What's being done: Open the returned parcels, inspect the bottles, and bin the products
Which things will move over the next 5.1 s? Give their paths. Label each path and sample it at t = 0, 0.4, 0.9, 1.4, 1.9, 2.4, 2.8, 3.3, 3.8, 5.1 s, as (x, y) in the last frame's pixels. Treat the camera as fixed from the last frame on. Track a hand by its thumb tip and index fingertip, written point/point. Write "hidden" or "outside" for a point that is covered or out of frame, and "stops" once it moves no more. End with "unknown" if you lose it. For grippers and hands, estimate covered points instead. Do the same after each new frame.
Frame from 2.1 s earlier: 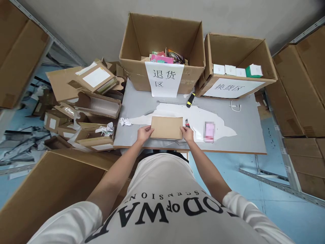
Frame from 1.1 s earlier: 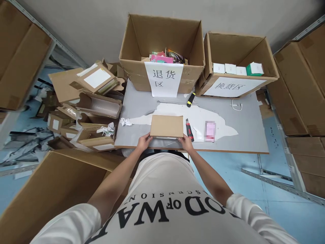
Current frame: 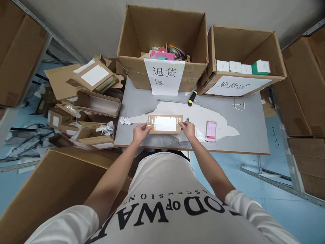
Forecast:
red and black utility knife: (188, 120) (188, 120) (189, 128) (189, 127) (194, 129) (180, 127) (158, 125) (158, 123) (156, 123) (205, 131)
left hand: (151, 127)/(148, 123) (151, 127)/(147, 123) (151, 128)/(146, 122) (153, 131)/(149, 123) (159, 136)/(159, 128) (163, 143)/(164, 130) (162, 142)/(163, 130) (162, 142)/(162, 129) (161, 142)/(162, 129) (163, 141)/(165, 128)
right hand: (179, 122)/(179, 125) (179, 122)/(180, 124) (190, 135)/(191, 130) (187, 135)/(190, 130) (193, 133)/(194, 129) (185, 135)/(181, 125) (167, 129)/(157, 124) (165, 127)/(155, 123) (162, 127)/(154, 123) (214, 135)/(201, 129)

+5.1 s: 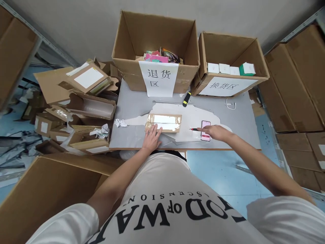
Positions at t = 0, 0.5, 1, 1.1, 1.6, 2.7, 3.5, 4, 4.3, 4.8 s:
red and black utility knife: (200, 129) (193, 130) (189, 132) (189, 132) (189, 129) (189, 130) (189, 140) (196, 137) (192, 131) (186, 124)
left hand: (160, 141)/(162, 128) (165, 135)/(163, 120) (166, 135)/(163, 115) (166, 135)/(164, 115) (166, 134)/(164, 115) (165, 132)/(164, 115) (166, 131)/(164, 114) (166, 134)/(163, 114) (161, 126)/(160, 112) (136, 115)/(145, 118)
right hand: (209, 133)/(197, 128) (194, 135)/(196, 127) (190, 137)/(191, 129) (190, 137)/(192, 129) (189, 133)/(191, 126) (190, 135)/(190, 127) (192, 145)/(190, 136) (197, 141)/(198, 133) (192, 136)/(195, 131) (184, 127)/(186, 125)

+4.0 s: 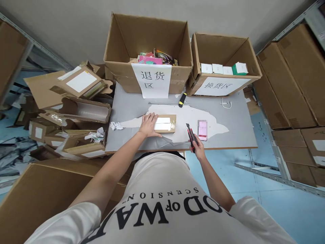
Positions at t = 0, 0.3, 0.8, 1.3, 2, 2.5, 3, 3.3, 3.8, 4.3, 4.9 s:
small cardboard parcel with white label: (160, 124) (160, 124) (160, 124) (159, 125) (159, 123) (162, 123) (162, 123) (161, 122) (157, 122) (157, 121) (158, 118)
red and black utility knife: (191, 137) (187, 131) (181, 124) (179, 122) (167, 101) (176, 109) (174, 114) (173, 117) (152, 106) (153, 105) (184, 122)
left hand: (162, 136)/(158, 115) (157, 128)/(155, 114) (130, 118)/(140, 120) (132, 122)/(145, 125) (146, 140)/(157, 137) (139, 130)/(148, 133) (147, 117)/(156, 120) (146, 119)/(156, 120) (156, 131)/(157, 127) (159, 131)/(159, 130) (161, 131)/(156, 107)
right hand: (193, 141)/(194, 133) (188, 136)/(191, 131) (180, 128)/(181, 126) (179, 125)/(179, 123) (168, 103)/(168, 102) (175, 112)/(176, 110) unknown

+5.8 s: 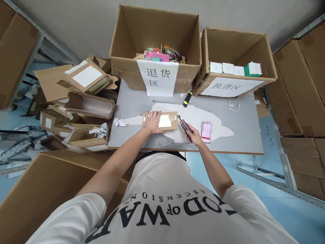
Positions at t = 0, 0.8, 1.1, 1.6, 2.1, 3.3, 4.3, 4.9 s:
red and black utility knife: (185, 127) (184, 143) (193, 137) (187, 130) (186, 130) (185, 138) stops
left hand: (164, 132)/(162, 112) (164, 131)/(162, 111) (165, 133)/(162, 112) (163, 132)/(164, 120) (160, 137)/(161, 125) (161, 145)/(161, 130) (156, 136)/(156, 125) (144, 130)/(147, 114)
right hand: (186, 130)/(187, 122) (188, 146)/(184, 139) (195, 140)/(194, 133) (187, 138)/(189, 130) (185, 137)/(188, 130) (163, 117)/(163, 115) (164, 128)/(162, 120) (168, 127)/(166, 126)

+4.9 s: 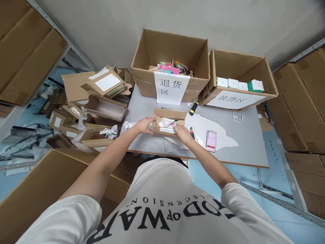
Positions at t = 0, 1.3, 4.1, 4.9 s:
white packing paper sheet: (166, 123) (169, 123) (152, 110) (83, 119)
left hand: (153, 134)/(157, 119) (164, 130)/(164, 128) (158, 115)/(157, 114) (97, 122)/(95, 123)
right hand: (176, 133)/(174, 131) (176, 126)/(175, 125) (157, 127)/(156, 108) (175, 122)/(177, 110)

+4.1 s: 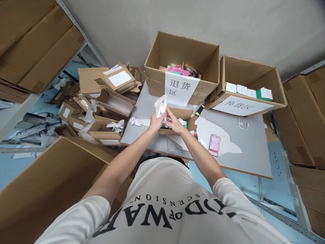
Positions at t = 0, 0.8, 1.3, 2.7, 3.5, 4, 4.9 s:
white packing paper sheet: (161, 108) (95, 110) hidden hidden (103, 121) stops
green, pink and white product box: (182, 123) (182, 123) (182, 123) (173, 123) (175, 123) (176, 125) (180, 123)
left hand: (165, 114)/(164, 112) (107, 115)/(104, 116) unknown
right hand: (164, 124)/(164, 107) (182, 122)/(184, 111) (184, 124)/(181, 119) (183, 125)/(181, 122) (165, 129)/(160, 122) (165, 128)/(161, 122) (183, 131)/(181, 122)

